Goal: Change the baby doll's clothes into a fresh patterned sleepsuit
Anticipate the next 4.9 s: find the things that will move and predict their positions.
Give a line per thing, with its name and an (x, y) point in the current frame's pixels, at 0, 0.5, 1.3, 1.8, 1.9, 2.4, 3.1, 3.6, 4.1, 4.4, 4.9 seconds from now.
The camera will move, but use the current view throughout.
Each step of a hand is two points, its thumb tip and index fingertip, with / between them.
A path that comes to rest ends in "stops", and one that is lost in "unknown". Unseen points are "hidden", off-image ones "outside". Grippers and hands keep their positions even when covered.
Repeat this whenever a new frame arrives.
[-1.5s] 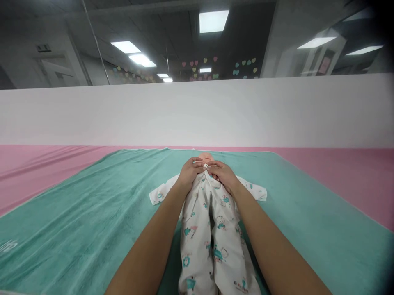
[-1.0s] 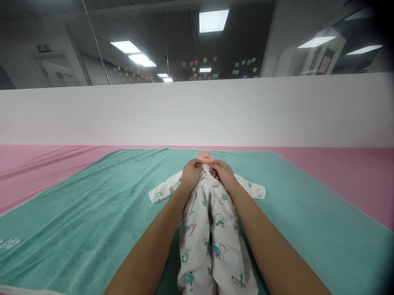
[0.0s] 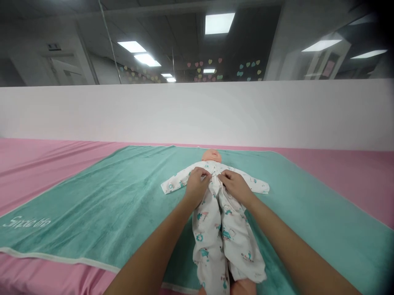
left hand: (208, 176)/(209, 175) (207, 173)/(208, 173) (210, 177)/(211, 176) (217, 172)/(216, 171) (217, 173)/(216, 172) (214, 175)/(214, 174) (214, 175)/(213, 174) (214, 177)/(215, 174) (213, 179)/(218, 172) (214, 178)/(218, 173) (216, 176)/(217, 175)
right hand: (221, 175)/(226, 183) (214, 177)/(216, 179) (218, 176)/(216, 177) stops

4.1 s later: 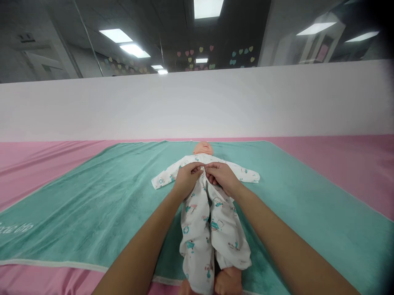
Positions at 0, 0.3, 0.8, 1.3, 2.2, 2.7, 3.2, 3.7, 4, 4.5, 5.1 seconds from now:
left hand: (201, 172)/(206, 164) (201, 171)/(206, 165) (203, 169)/(204, 168) (201, 172)/(200, 165) (199, 170)/(201, 168) (201, 173)/(199, 165) (200, 174)/(200, 165) (199, 173)/(202, 168) (199, 172)/(202, 170) (200, 170)/(202, 166) (197, 183)/(195, 182)
right hand: (206, 171)/(204, 171) (206, 170)/(205, 171) (206, 170)/(204, 171) (205, 170)/(203, 171) (206, 170)/(203, 170) (208, 170)/(204, 169) (206, 170)/(206, 170) (208, 171)/(205, 168) (207, 170)/(206, 170) (209, 172)/(205, 168) (203, 184)/(213, 188)

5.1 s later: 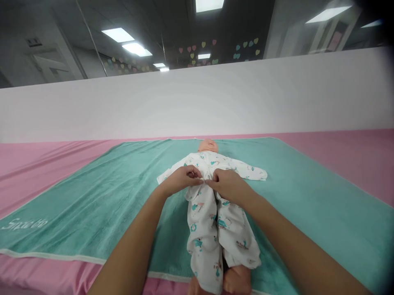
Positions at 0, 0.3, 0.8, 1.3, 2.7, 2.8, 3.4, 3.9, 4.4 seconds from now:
left hand: (202, 181)/(201, 180) (204, 178)/(203, 179) (202, 181)/(200, 181) (211, 175)/(207, 177) (213, 178)/(212, 173) (209, 180)/(213, 173) (206, 181)/(212, 177) (204, 177)/(208, 173) (198, 165)/(194, 176)
right hand: (209, 182)/(219, 186) (212, 180)/(219, 187) (211, 169)/(214, 177) (211, 172)/(213, 178) (214, 179)/(212, 175) (215, 179)/(211, 176) (215, 179)/(210, 175) (213, 180)/(209, 174) (227, 163)/(225, 162)

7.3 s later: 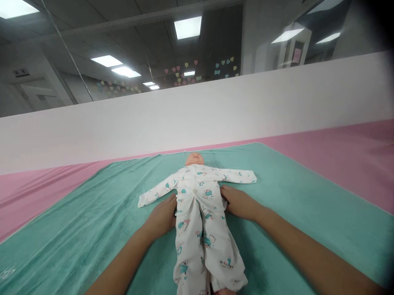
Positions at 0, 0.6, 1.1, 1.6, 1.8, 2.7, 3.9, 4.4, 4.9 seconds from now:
baby doll in patterned pants: (199, 201) (192, 192) (193, 199) (202, 198) stops
right hand: (224, 205)/(220, 201) (213, 209)/(212, 218) (208, 214)/(200, 210) (216, 194)/(215, 207) (222, 190)/(226, 199) (214, 195)/(207, 192) (232, 266)/(244, 265) (249, 259)/(231, 248) (252, 262)/(251, 267)

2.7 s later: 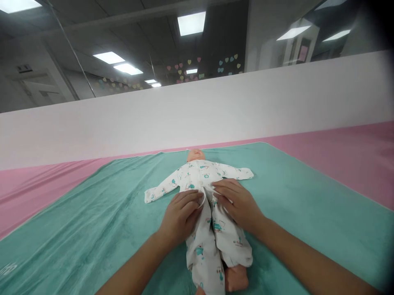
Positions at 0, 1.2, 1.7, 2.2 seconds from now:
left hand: (198, 208)/(202, 209) (211, 283)/(207, 278) unknown
right hand: (220, 195)/(212, 192) (240, 270)/(252, 270) (257, 264)/(238, 251) (261, 268)/(260, 272)

